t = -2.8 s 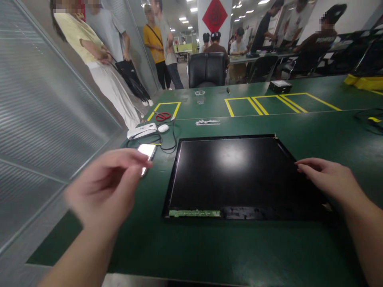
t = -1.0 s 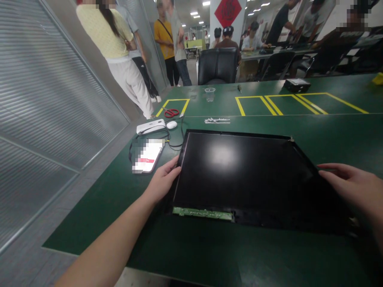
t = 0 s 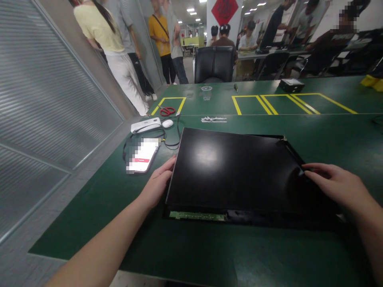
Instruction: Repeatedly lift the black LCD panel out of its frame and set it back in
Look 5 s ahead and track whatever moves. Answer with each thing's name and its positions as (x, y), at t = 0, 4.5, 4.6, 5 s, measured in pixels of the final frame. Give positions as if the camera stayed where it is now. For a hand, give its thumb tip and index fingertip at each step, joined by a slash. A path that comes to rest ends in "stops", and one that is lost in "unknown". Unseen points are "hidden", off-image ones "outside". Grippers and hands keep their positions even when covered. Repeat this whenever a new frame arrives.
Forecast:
black LCD panel: (237, 169) hidden (342, 145) (273, 156)

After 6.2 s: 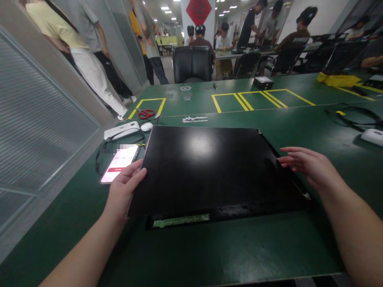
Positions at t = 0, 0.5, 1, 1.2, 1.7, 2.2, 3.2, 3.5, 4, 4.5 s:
black LCD panel: (209, 167) (212, 169) (213, 168) (214, 168) (215, 165) (216, 166) (219, 168) stops
left hand: (150, 167)/(146, 161) (153, 169)/(149, 163) (157, 170)/(153, 164) (158, 170)/(156, 163) (159, 171)/(158, 161) (160, 172)/(160, 161) (164, 174)/(163, 163) (165, 175)/(163, 165) (165, 176)/(161, 162) (165, 177)/(160, 160)
right hand: (287, 155)/(282, 151) (283, 155)/(283, 153) (284, 154)/(284, 153) (285, 154)/(284, 153) (286, 154)/(285, 154) (286, 154)/(283, 154) (280, 159)/(280, 160) stops

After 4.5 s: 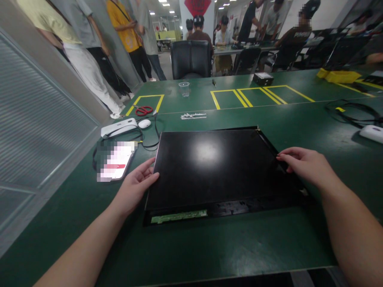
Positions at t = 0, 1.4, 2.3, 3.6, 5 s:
left hand: (163, 173)/(158, 157) (163, 172)/(160, 156) (166, 179)/(162, 164) (165, 177)/(163, 165) (168, 184)/(167, 167)
right hand: (278, 156)/(278, 158) (278, 156)/(278, 158) (281, 155)/(279, 155) (281, 154)/(280, 154) (279, 193)/(264, 159)

